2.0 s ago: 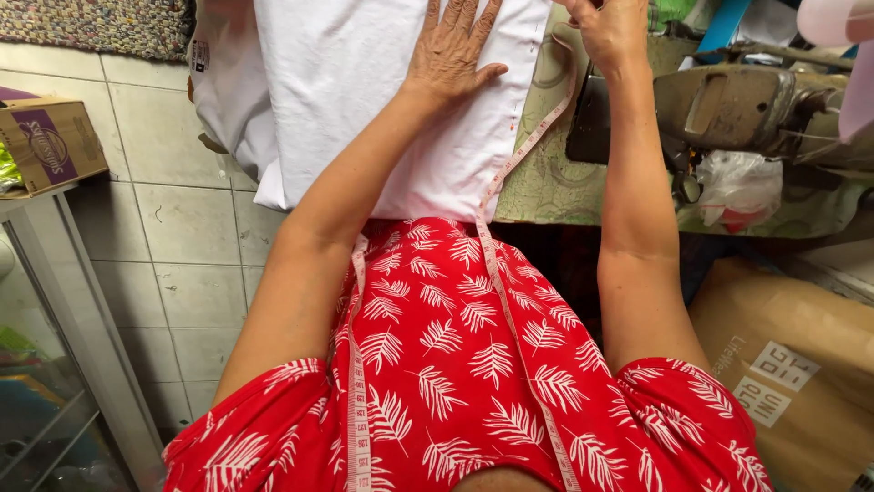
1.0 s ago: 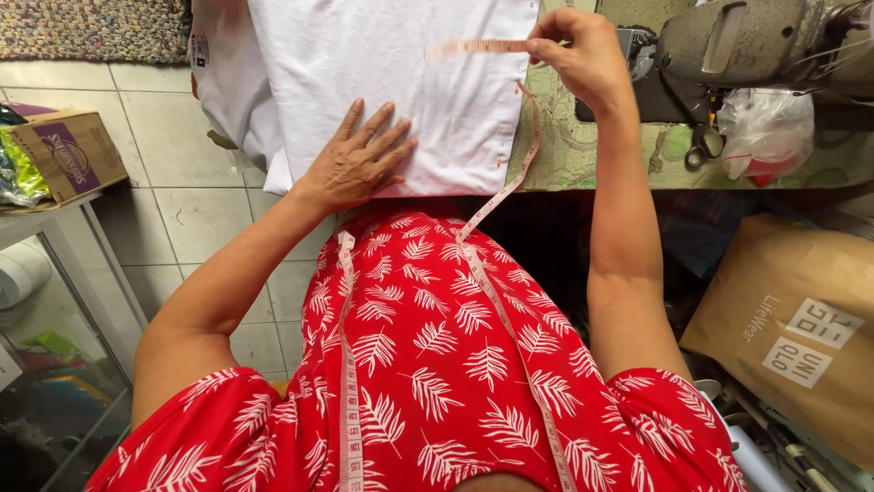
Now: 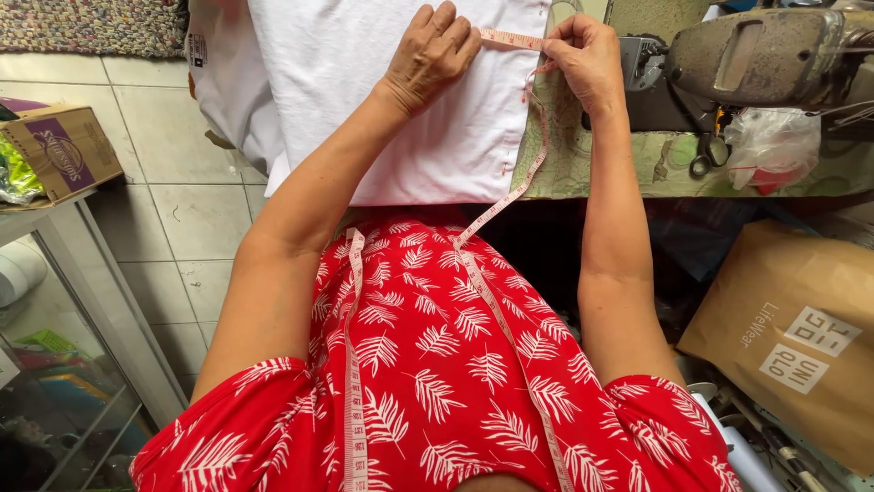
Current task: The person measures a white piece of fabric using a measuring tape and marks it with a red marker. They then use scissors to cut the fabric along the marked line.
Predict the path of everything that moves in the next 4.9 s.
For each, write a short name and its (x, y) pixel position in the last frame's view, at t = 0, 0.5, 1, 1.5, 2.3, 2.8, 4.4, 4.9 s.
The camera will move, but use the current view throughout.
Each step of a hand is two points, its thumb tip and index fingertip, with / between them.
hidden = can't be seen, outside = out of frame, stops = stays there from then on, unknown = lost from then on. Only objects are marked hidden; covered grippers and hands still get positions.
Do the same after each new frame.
white fabric: (376, 82) (376, 82) (376, 82) (376, 82) (376, 82) (376, 82) (396, 64) (406, 50)
pink measuring tape: (539, 161) (541, 158) (543, 158) (543, 156) (522, 189) (521, 193) (513, 164) (513, 164)
red marking chalk: hidden hidden hidden (549, 109) (482, 8) (477, 12) hidden hidden
left hand: (465, 23)/(467, 36) (467, 28)/(466, 45) (461, 68)/(474, 36) (480, 87)/(473, 40) stops
right hand: (544, 43)/(547, 45) (547, 45)/(551, 44) (556, 39)/(564, 42) (542, 111)/(536, 96) (472, 9)/(470, 8) (468, 10)/(466, 11) outside outside

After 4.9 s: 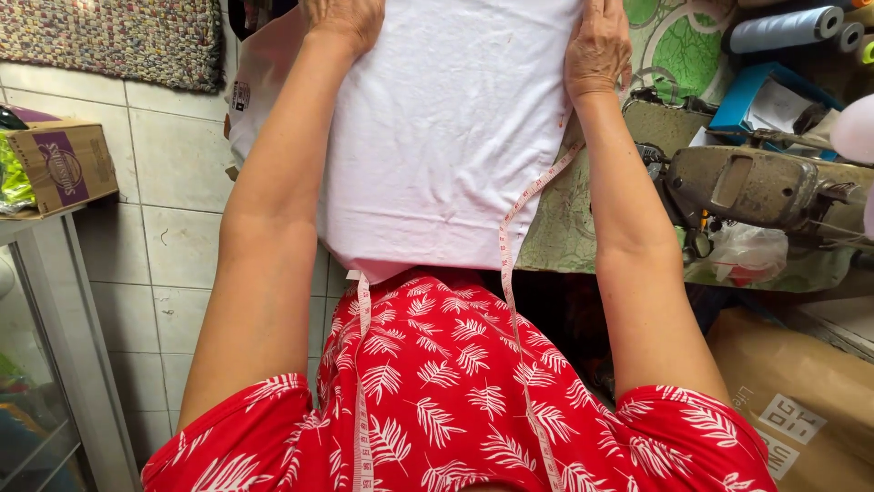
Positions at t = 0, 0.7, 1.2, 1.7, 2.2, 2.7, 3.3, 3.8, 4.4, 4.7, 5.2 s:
white fabric: (448, 130) (407, 159) stops
pink measuring tape: (538, 184) (539, 176) (541, 192) (530, 202) (530, 201) (530, 202) (530, 200) (527, 209) (521, 222) (525, 219) (524, 212)
right hand: (603, 17)/outside (627, 82)/(638, 81) (584, 142)/(579, 140) (546, 123)/(549, 127) (562, 127)/(563, 127) (563, 122)/(564, 123) (568, 121)/(567, 119) (515, 84)/(517, 78) (500, 83)/(497, 81) (513, 68)/(513, 65) (558, 126)/(570, 118)

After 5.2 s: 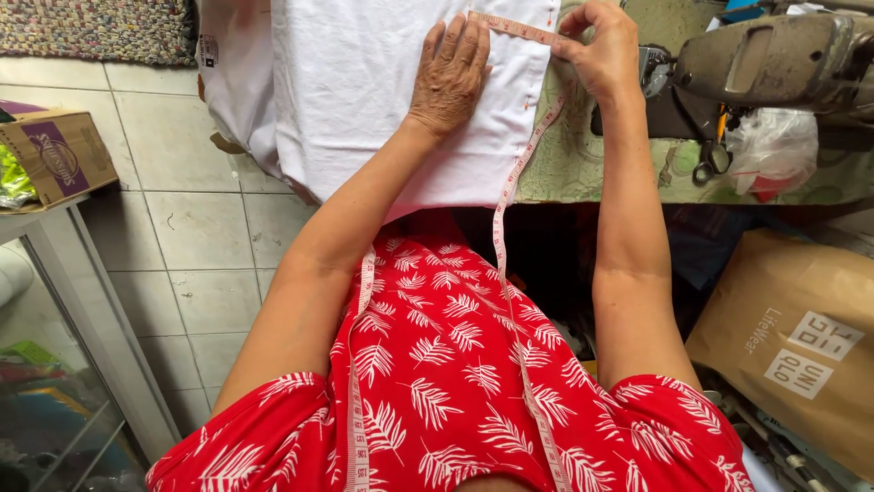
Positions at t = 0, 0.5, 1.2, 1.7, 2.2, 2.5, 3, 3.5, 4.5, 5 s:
white fabric: (389, 93) (389, 93) (389, 93) (389, 93) (389, 93) (389, 93) (389, 93) (389, 93) (422, 117) (422, 113)
pink measuring tape: (527, 153) (527, 169) (525, 178) (518, 178) (508, 187) (492, 201) (482, 204) (492, 197) (509, 182) (509, 182)
red marking chalk: hidden hidden hidden hidden (529, 83) (466, 78) hidden hidden hidden hidden
left hand: (488, 63)/(486, 26) (530, 83)/(512, 80) (447, 65)/(467, 64) (492, 134)/(480, 89) (493, 142)/(480, 92) (492, 137)/(479, 94) (487, 139)/(480, 97) (492, 142)/(479, 96) (313, 13)/(313, 28) unknown
right hand: (554, 46)/(566, 34) (542, 82)/(547, 86) (548, 94)/(547, 97) (547, 94)/(546, 98) (531, 74)/(531, 53) (471, 68)/(472, 70) (467, 68)/(470, 70) (545, 53)/(556, 63) (545, 33)/outside (559, 25)/outside

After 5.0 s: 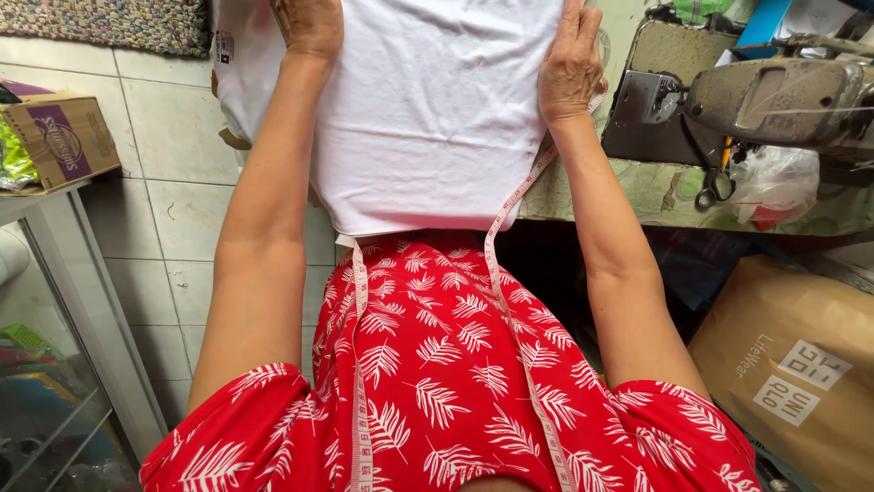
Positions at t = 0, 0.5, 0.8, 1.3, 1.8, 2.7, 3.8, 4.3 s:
white fabric: (437, 109) (440, 104) (435, 98) (407, 117) stops
pink measuring tape: (527, 183) (527, 183) (535, 156) (531, 195) (546, 187) (550, 184) (549, 183) (529, 201)
right hand: (578, 29)/outside (587, 1)/outside outside (554, 134)/(554, 128) (560, 104)/(558, 109) (579, 103)/(575, 104) (585, 98)/(588, 99) (518, 59)/(520, 60)

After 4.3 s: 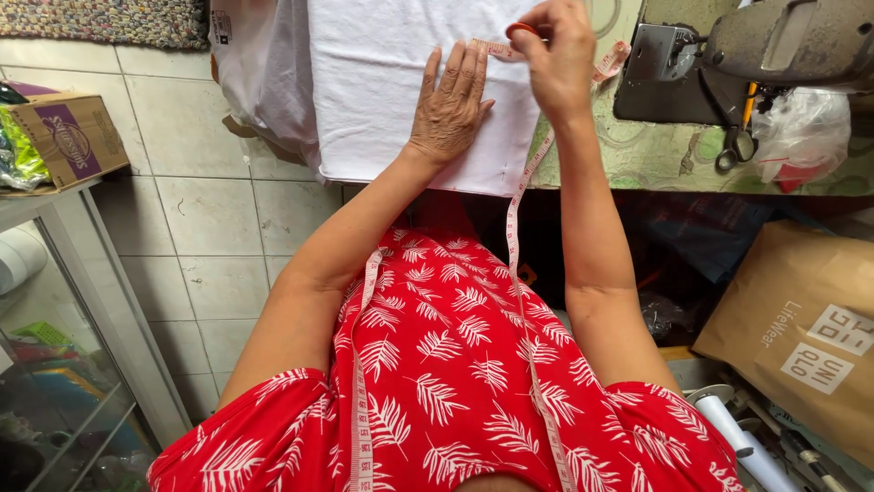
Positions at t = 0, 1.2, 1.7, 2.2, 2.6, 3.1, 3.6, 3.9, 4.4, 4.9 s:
pink measuring tape: (531, 167) (532, 159) (527, 177) (522, 187) (518, 186) (526, 178) (525, 175) (524, 175) (528, 170) (514, 200)
red marking chalk: (520, 29) hidden hidden hidden hidden hidden hidden hidden (609, 110) (478, 87)
left hand: (496, 97)/(484, 51) (463, 48)/(471, 56) (452, 48)/(472, 48) (464, 69)/(486, 70) (451, 110)/(454, 94) (446, 90)/(461, 93) (471, 131)/(472, 96) (471, 135)/(472, 97) (475, 142)/(472, 99) (473, 132)/(471, 103)
right hand: (517, 27)/(519, 27) (561, 11)/(571, 12) (512, 55)/(510, 48) (514, 68)/(522, 64) (560, 132)/(558, 136) (563, 114)/(567, 122) (565, 114)/(568, 121) (567, 115)/(569, 120) (584, 92)/(587, 88) (477, 86)/(476, 83)

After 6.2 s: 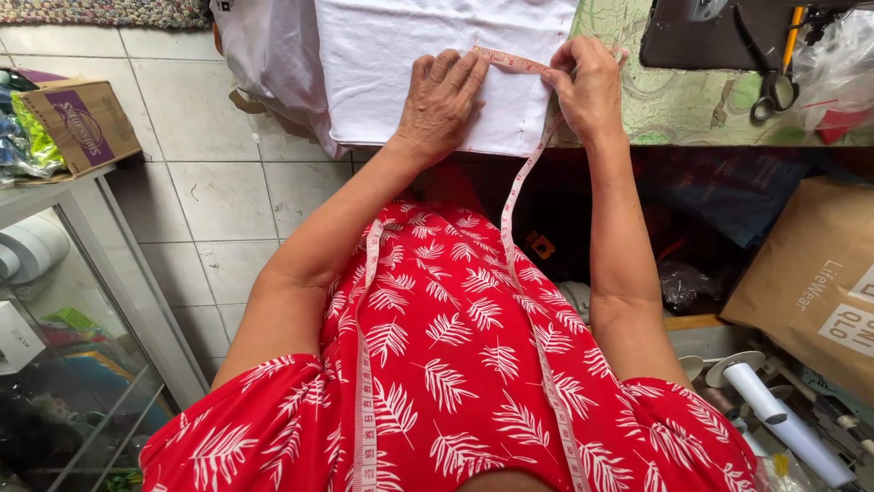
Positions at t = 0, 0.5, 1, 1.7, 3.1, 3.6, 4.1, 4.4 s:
white fabric: (417, 61) (446, 64) (446, 44) (436, 53) stops
pink measuring tape: (533, 159) (531, 163) (529, 145) (505, 147) (517, 153) stops
left hand: (482, 99)/(486, 57) (436, 44)/outside unknown
right hand: (545, 73)/(559, 68) (533, 59)/(537, 59) (546, 7)/outside (538, 106)/(538, 109) (561, 93)/(560, 96) stops

